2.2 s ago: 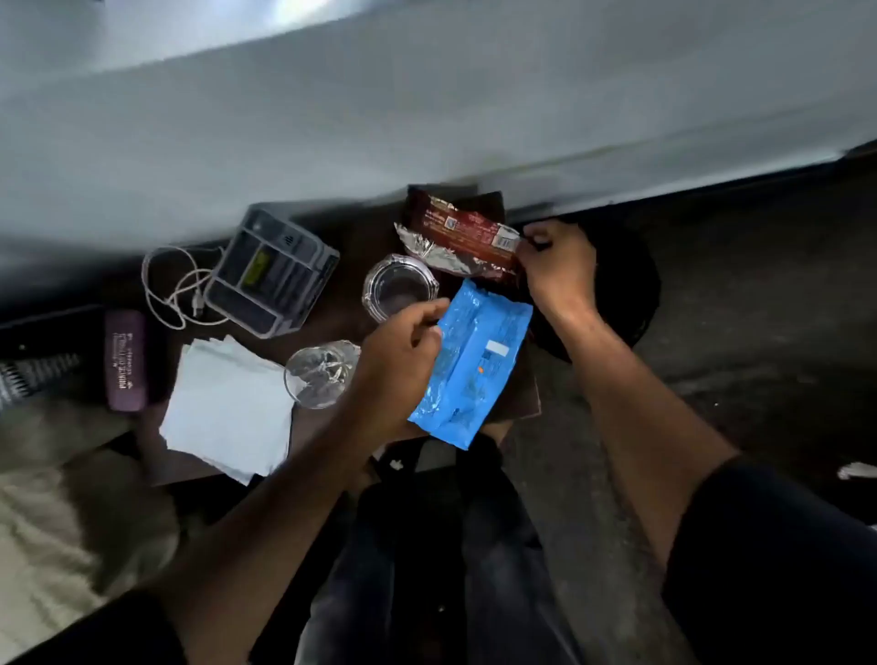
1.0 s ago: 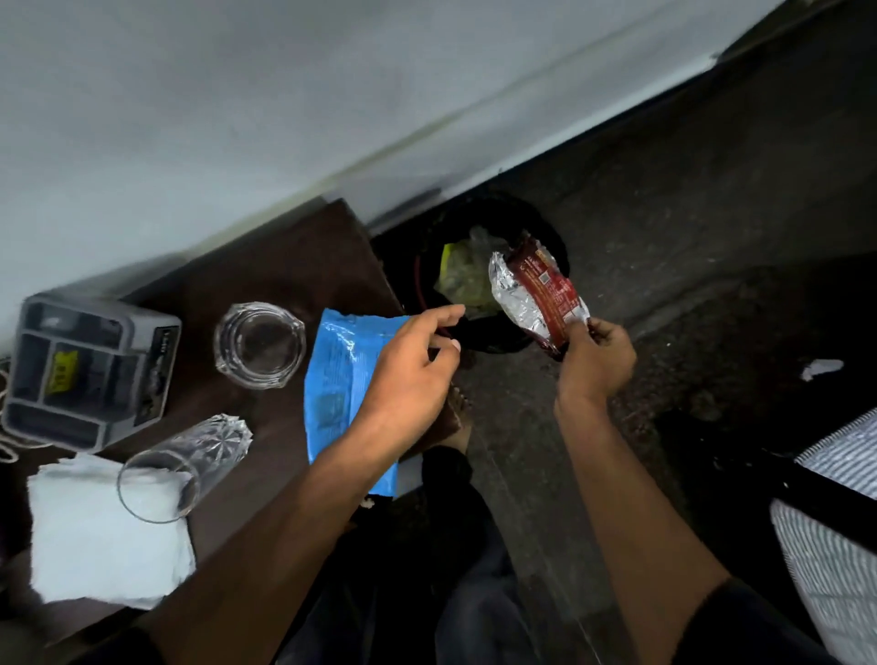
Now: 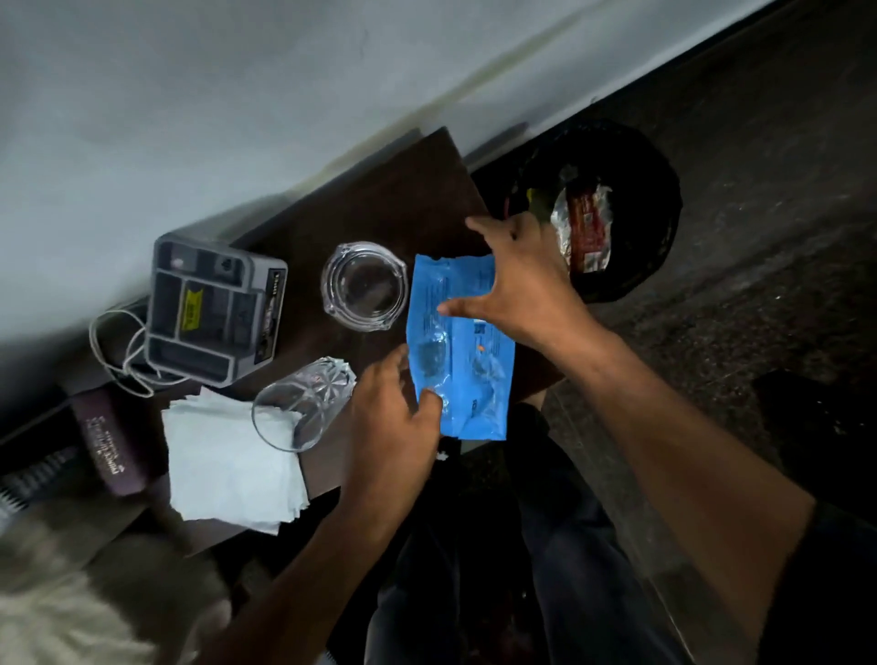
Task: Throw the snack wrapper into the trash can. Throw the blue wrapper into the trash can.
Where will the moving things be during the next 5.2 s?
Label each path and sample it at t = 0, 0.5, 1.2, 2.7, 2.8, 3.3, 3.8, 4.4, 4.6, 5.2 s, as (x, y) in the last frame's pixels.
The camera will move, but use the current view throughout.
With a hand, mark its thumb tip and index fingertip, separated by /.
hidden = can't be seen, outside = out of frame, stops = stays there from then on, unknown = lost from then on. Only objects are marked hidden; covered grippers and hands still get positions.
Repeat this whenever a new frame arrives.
blue plastic wrapper: (462, 348) (501, 310) (662, 220) (586, 204) stops
left hand: (428, 388)/(416, 341) (424, 358)/(412, 305) (513, 309)/(506, 240) (424, 425)/(427, 379) (408, 437)/(410, 391) (363, 463)/(361, 423) (442, 419)/(439, 374) (531, 318)/(514, 253) (537, 301)/(518, 244) (521, 294)/(488, 233)
right hand: (438, 310)/(472, 222) (541, 295)/(558, 271) (690, 230)/(700, 231) (467, 278)/(451, 281) (466, 264)/(446, 265) (438, 297)/(421, 299) (511, 283)/(507, 275) (617, 240)/(618, 230) (633, 220)/(662, 180) (609, 236)/(621, 228)

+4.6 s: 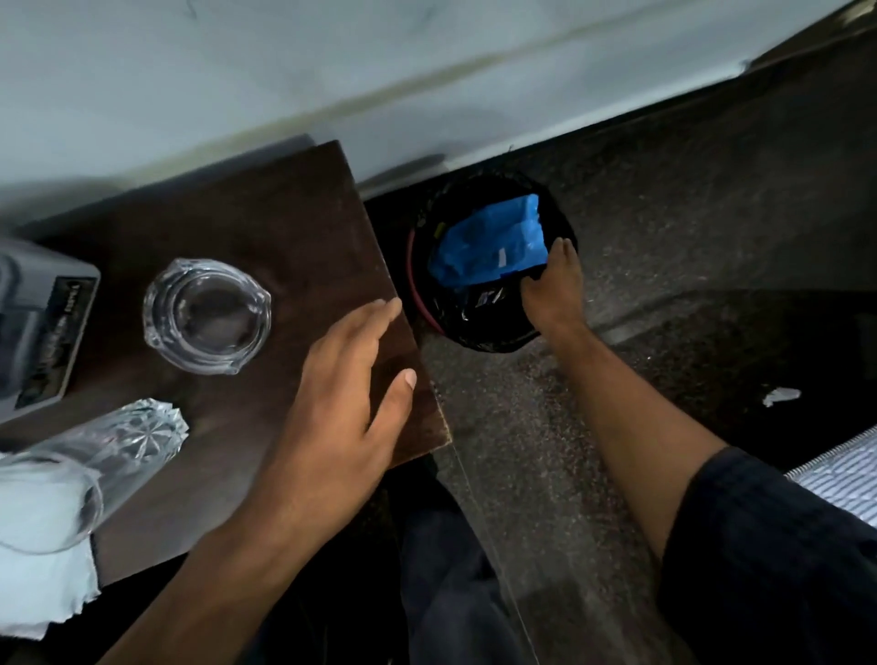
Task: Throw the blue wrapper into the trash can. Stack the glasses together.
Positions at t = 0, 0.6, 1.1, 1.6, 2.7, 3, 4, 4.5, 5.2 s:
shallow round glass dish: (207, 315) (207, 315) (207, 315) (183, 326) (238, 237) (231, 205) (225, 217) stops
tall clear drinking glass: (85, 473) (85, 473) (85, 473) (85, 473) (85, 473) (85, 473) (116, 435) (248, 183) (238, 174)
left hand: (409, 371)/(397, 299) (395, 359)/(365, 279) (276, 447)/(234, 358) (22, 652)/(22, 574) outside outside outside (76, 477)/(1, 392) (33, 491)/outside
right hand: (532, 277)/(562, 241) (509, 288)/(521, 281) (353, 215)/(345, 197) (136, 343)/(115, 312) (210, 309)/(216, 166) (205, 276)/(216, 133) (48, 525)/(7, 406) (157, 253)/(187, 106) (155, 246)/(147, 91)

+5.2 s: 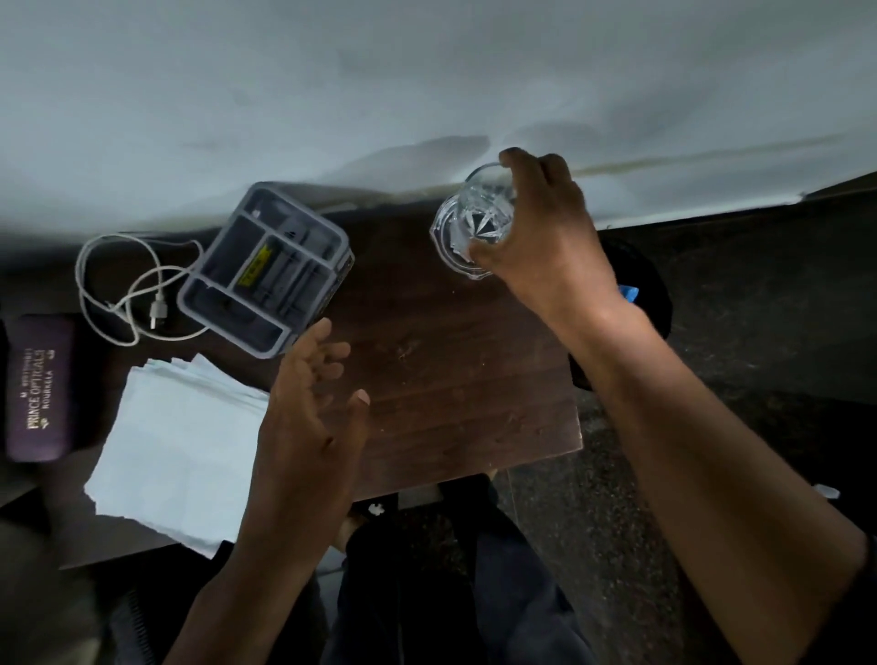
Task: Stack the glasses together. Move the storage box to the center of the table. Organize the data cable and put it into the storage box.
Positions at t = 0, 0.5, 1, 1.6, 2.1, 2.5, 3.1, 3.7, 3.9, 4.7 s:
gray compartment storage box: (265, 269) (265, 269) (303, 273) (308, 266) (279, 276) stops
white USB data cable: (134, 288) (134, 288) (134, 288) (134, 288) (134, 288) (134, 288) (113, 299) (95, 335) (76, 376) (262, 400)
left hand: (358, 396)/(333, 320) (265, 402)/(219, 350) (249, 377)/(225, 298) (257, 374)/(228, 288) (207, 446)/(178, 352) (129, 506)/(76, 429) (51, 521)/(7, 445) (50, 498)/(29, 425) outside/(68, 413) (140, 391)/(167, 355)
right hand: (469, 244)/(507, 150) (319, 275)/(322, 215) (376, 278)/(373, 281) (384, 279)/(383, 266) (301, 253)/(317, 210) (141, 316)/(130, 274) (176, 315)/(116, 280) (91, 329)/(102, 318) (117, 382)/(101, 356) (332, 344)/(320, 324)

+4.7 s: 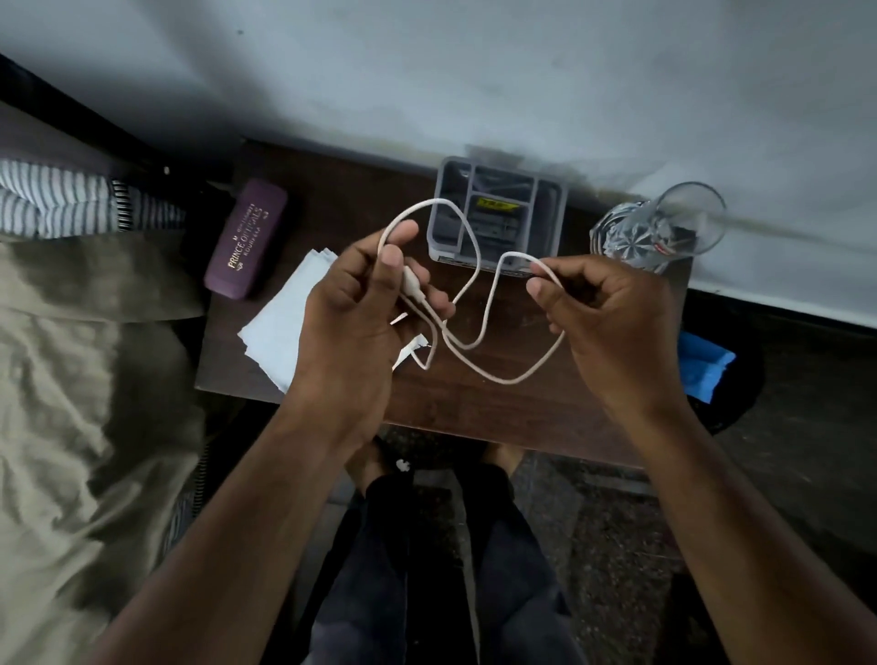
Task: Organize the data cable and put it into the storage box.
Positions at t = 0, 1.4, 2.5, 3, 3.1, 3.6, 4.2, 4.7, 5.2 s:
white USB data cable: (463, 299) (425, 285) (395, 235) (358, 212) (310, 210) (403, 294) (366, 257) (379, 247) (389, 262)
left hand: (394, 254)/(417, 236) (399, 250)/(430, 277) (348, 173)/(372, 176) (257, 109)/(268, 145) (293, 187)/(275, 276) (381, 267)/(391, 288) (304, 217)/(333, 248) (320, 209)/(343, 247) (335, 204)/(366, 246)
right hand: (535, 275)/(535, 256) (456, 271)/(456, 251) (360, 376)/(352, 356) (427, 315)/(437, 331) (437, 310)/(448, 331) (460, 192)/(432, 219) (392, 305)/(380, 293) (432, 275)/(404, 285) (442, 303)/(431, 317)

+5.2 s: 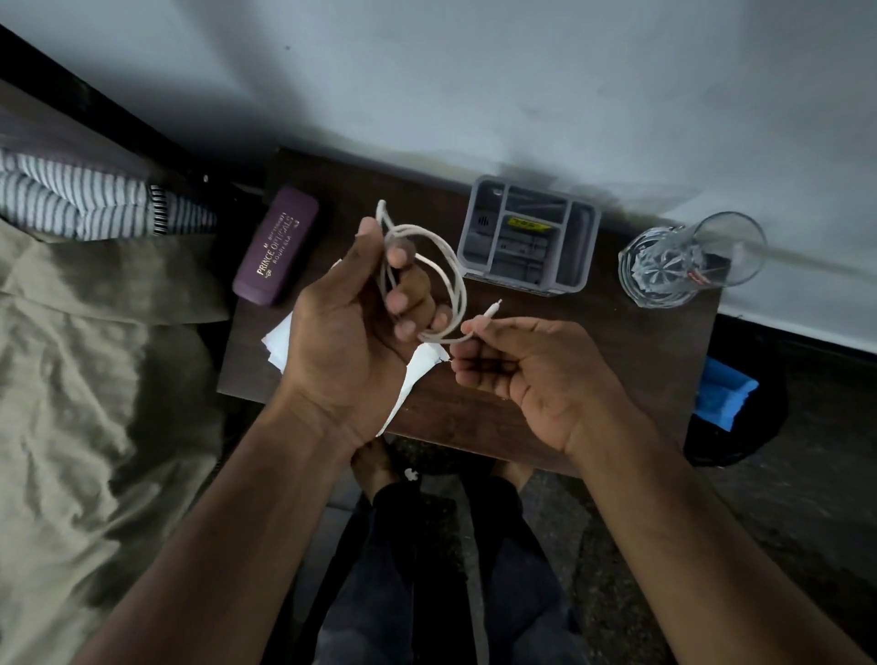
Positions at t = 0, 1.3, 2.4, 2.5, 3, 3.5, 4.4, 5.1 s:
white USB data cable: (425, 281) (421, 293) (439, 286) (439, 297) (433, 308) (413, 293) (419, 297) (406, 286)
left hand: (380, 224)/(411, 270) (414, 255)/(442, 263) (379, 220)/(375, 284) (385, 224)/(406, 273) (396, 234)/(431, 275) (395, 235)/(418, 237) (412, 230)/(438, 244) (401, 222)/(424, 233)
right hand: (475, 324)/(462, 337) (505, 286)/(494, 282) (484, 243)/(449, 240) (478, 259)/(454, 253) (448, 287)/(438, 297) (495, 252)/(486, 256) (469, 255)/(444, 250) (459, 276)/(470, 245)

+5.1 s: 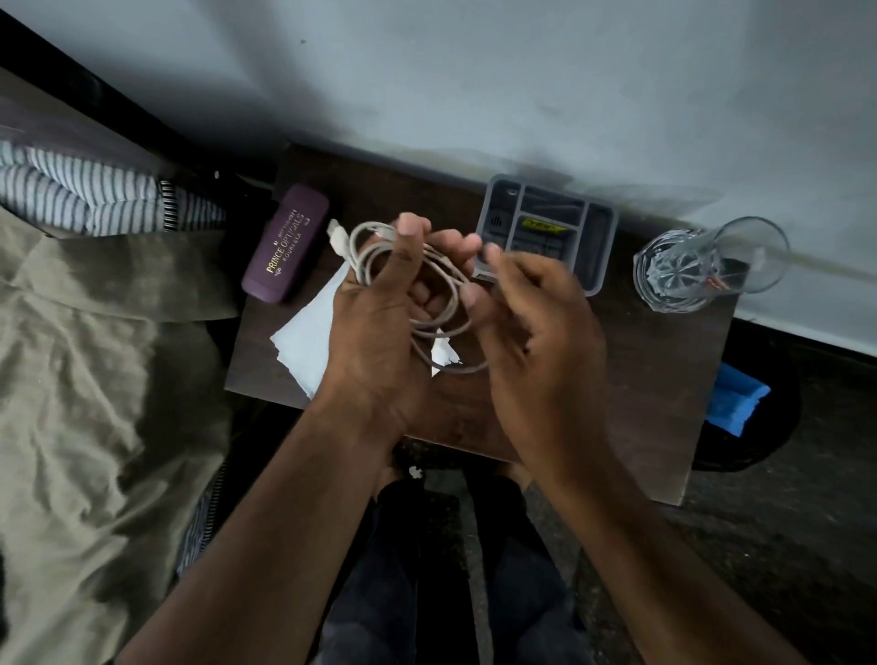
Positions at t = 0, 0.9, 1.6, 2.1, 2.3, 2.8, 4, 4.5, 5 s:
white USB data cable: (422, 291) (423, 276) (418, 257) (488, 298) (500, 291) (526, 272) (529, 198) (505, 195) (488, 209)
left hand: (418, 226)/(442, 237) (429, 238)/(436, 213) (460, 250)/(472, 279) (547, 383)/(520, 293) (546, 385)/(457, 225) (555, 344)/(465, 184) (500, 250)/(494, 186) (482, 236)/(490, 176) (459, 313)/(409, 218)
right hand: (477, 282)/(487, 250) (476, 289)/(474, 292) (470, 334)/(479, 325) (505, 346)/(476, 302) (498, 347)/(478, 317) (494, 274)/(492, 274) (518, 191)/(509, 223) (491, 212)/(491, 222) (500, 220)/(511, 222)

